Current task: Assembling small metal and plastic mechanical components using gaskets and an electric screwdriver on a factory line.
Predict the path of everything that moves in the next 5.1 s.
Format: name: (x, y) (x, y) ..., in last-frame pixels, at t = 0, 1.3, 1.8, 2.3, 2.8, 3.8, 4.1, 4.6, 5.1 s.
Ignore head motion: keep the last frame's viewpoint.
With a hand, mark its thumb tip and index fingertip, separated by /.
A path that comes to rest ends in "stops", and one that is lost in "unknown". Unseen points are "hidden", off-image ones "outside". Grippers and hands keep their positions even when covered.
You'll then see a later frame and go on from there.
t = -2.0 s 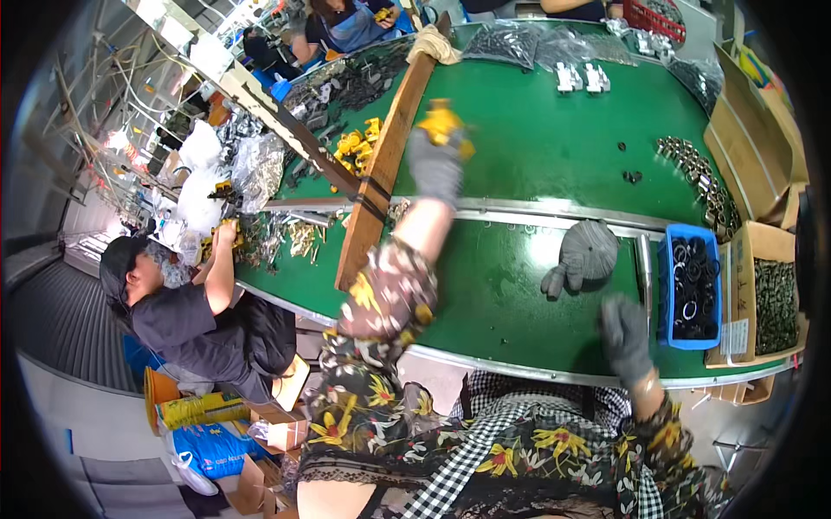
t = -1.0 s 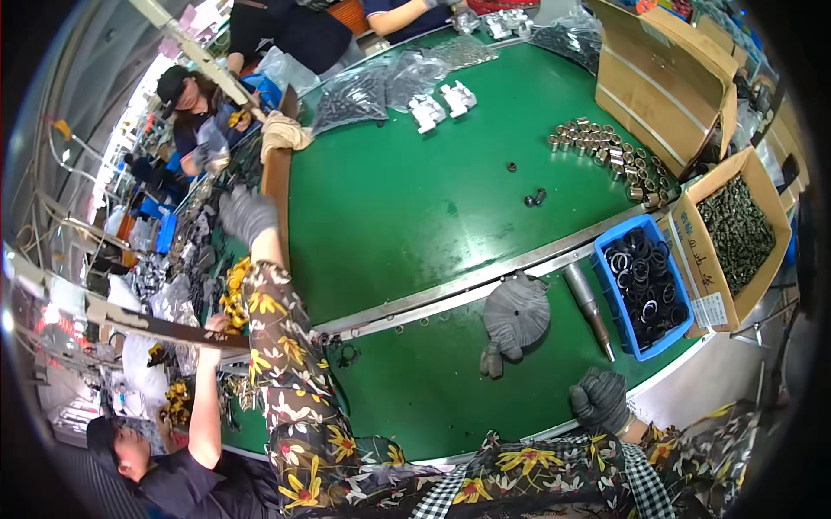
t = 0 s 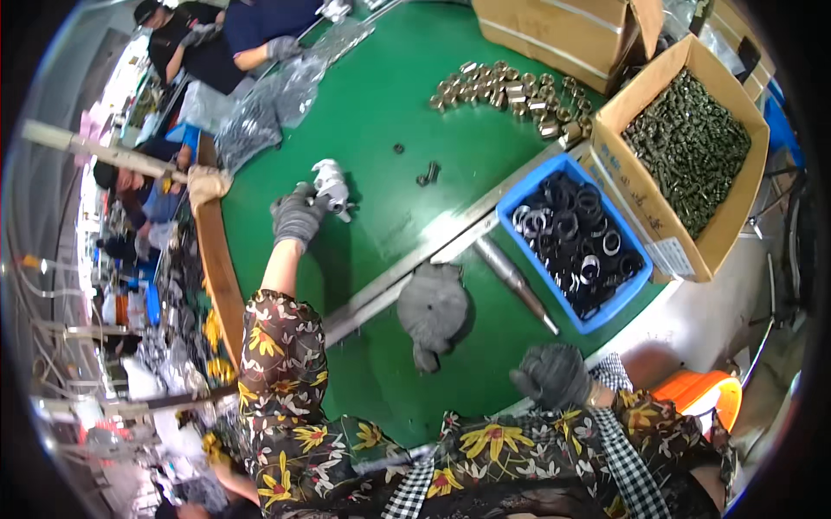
silver brake caliper body: (331, 187) (371, 282) (510, 361) (496, 364) (458, 369) (465, 379) (463, 383) (455, 366) (454, 358)
silver brake caliper body: (296, 201) (314, 282) (326, 282) stops
left hand: (325, 202)/(315, 190) (356, 268)/(335, 254) (491, 367)/(452, 320) (464, 384)/(447, 307) (398, 388)/(436, 319) (455, 364)/(450, 326) (453, 368)/(450, 331) (478, 338)/(456, 318) (457, 324)/(445, 312)
right hand: (519, 375)/(533, 373) (517, 372)/(531, 369) (543, 347)/(505, 329) (511, 385)/(507, 297) (466, 417)/(462, 386) (581, 273)/(569, 250) (479, 368)/(478, 351) (478, 380)/(486, 365) (481, 365)/(481, 361)

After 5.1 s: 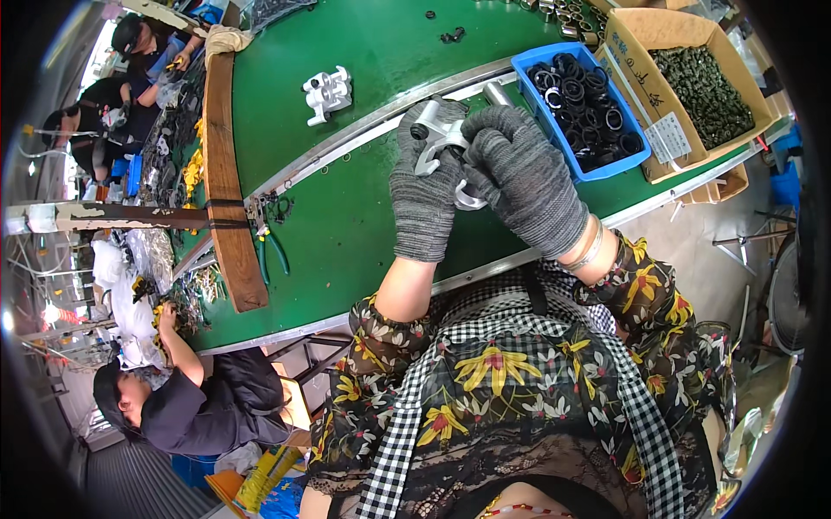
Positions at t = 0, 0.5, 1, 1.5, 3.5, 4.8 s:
silver brake caliper body: (448, 153) (449, 169) (457, 174) (472, 189) (466, 196) (429, 163)
left hand: (451, 147)/(440, 138) (437, 172)/(427, 150) (470, 180)/(445, 147) (497, 209)/(445, 165) (448, 192)/(458, 178) (442, 183)/(432, 150)
right hand: (475, 169)/(478, 154) (460, 176)/(479, 154) (473, 173)/(480, 147) (485, 154)/(485, 152) (495, 188)/(475, 151) (477, 169)/(476, 158)

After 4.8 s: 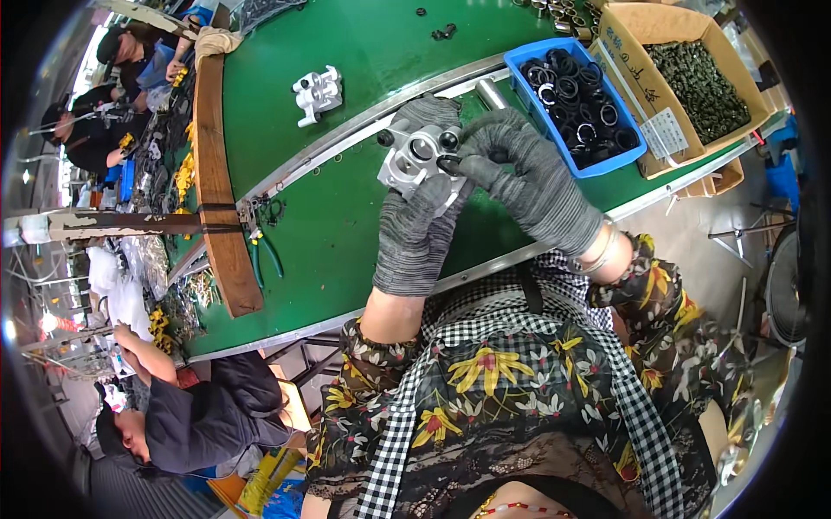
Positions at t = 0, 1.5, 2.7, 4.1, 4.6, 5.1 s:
silver brake caliper body: (421, 161) (418, 155) (463, 142) (399, 126) (396, 132) (416, 126)
left hand: (434, 181)/(423, 148) (452, 151)/(447, 138) (495, 164)/(451, 110) (407, 121)/(406, 101) (398, 116)/(371, 111) (438, 136)/(379, 109)
right hand: (469, 166)/(468, 154) (443, 168)/(447, 123) (475, 165)/(464, 132) (502, 196)/(496, 174) (536, 103)/(535, 87) (572, 18)/(575, 13)

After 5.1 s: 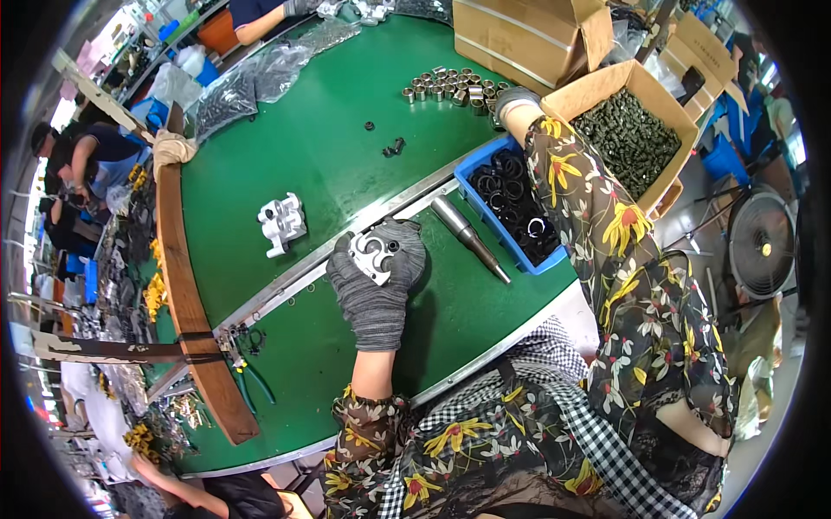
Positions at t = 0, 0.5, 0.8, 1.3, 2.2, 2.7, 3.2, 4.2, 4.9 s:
silver brake caliper body: (373, 256) (373, 260) (372, 261) (373, 264) (372, 255) (357, 254) (353, 254) (355, 255) (363, 259)
tapered steel punch: (469, 237) (469, 237) (469, 237) (469, 237) (469, 237) (469, 237) (469, 237) (438, 248) (326, 253)
steel piston cup: hidden (454, 127) (454, 127) (448, 127) (390, 172) hidden hidden (352, 243) hidden
left hand: (393, 261)/(338, 244) (403, 259)/(344, 241) (402, 261)/(343, 243) (405, 264)/(345, 245) (403, 269)/(352, 233) (400, 275)/(347, 233) (391, 274)/(342, 237) (392, 266)/(351, 227) (398, 278)/(354, 239)
right hand: (488, 109)/(491, 102) (481, 124)/(487, 115) (470, 117)/(456, 105) (453, 132)/(447, 129) (400, 180)/(392, 171) (390, 249)/(372, 255) (388, 246)/(379, 252) (409, 194)/(412, 191) (282, 210)/(296, 226)

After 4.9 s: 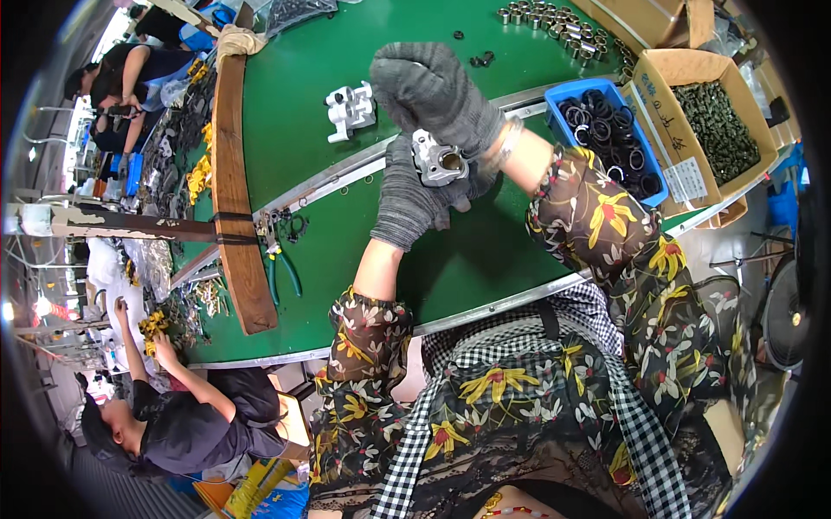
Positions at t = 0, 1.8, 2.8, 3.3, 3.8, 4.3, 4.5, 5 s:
silver brake caliper body: (439, 158) (431, 149) (359, 179) (357, 177) (439, 184) (554, 196) (531, 219) (480, 206)
tapered steel punch: (413, 119) (466, 125) (542, 165) stops
left hand: (472, 187)/(433, 136) (436, 136)/(440, 134) (341, 174)/(398, 147) (336, 169)/(407, 145) (413, 223)/(432, 158) (515, 154)/(578, 179) (506, 168)/(552, 189) (480, 173)/(520, 165)
right hand: (369, 68)/(379, 93) (467, 46)/(431, 62) (512, 252)/(512, 237) (506, 252)/(505, 243) (556, 286)/(546, 267) (732, 124)/(731, 118) (689, 119)/(687, 107) (701, 103)/(694, 91)

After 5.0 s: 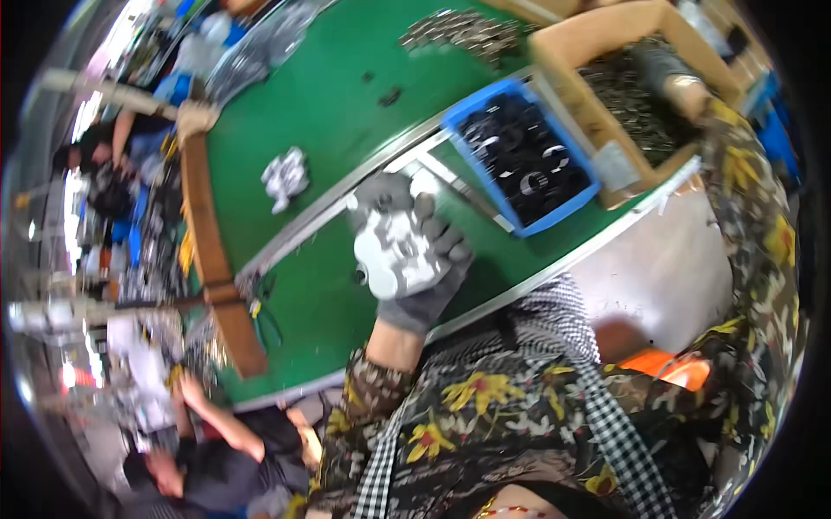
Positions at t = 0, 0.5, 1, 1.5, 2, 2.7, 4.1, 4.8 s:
silver brake caliper body: (395, 249) (352, 271) (339, 279) (337, 273) (335, 272) (336, 270) (341, 257) (341, 264)
dark metal bolt: hidden (344, 290) (327, 302) (340, 284) (336, 284) (344, 280) (351, 249) (340, 265)
left hand: (391, 218)/(424, 201) (359, 235)/(376, 211) (348, 247)/(353, 221) (314, 238)/(338, 221) (327, 213)/(362, 192) (317, 230)/(328, 223) (355, 216)/(374, 199) (326, 226)/(349, 204)
right hand: (633, 64)/(624, 54) (371, 293)/(352, 277) (351, 301)/(331, 284) (356, 285)/(343, 256) (360, 286)/(341, 276) (358, 277)/(346, 252) (367, 241)/(360, 221) (367, 274)/(349, 250)

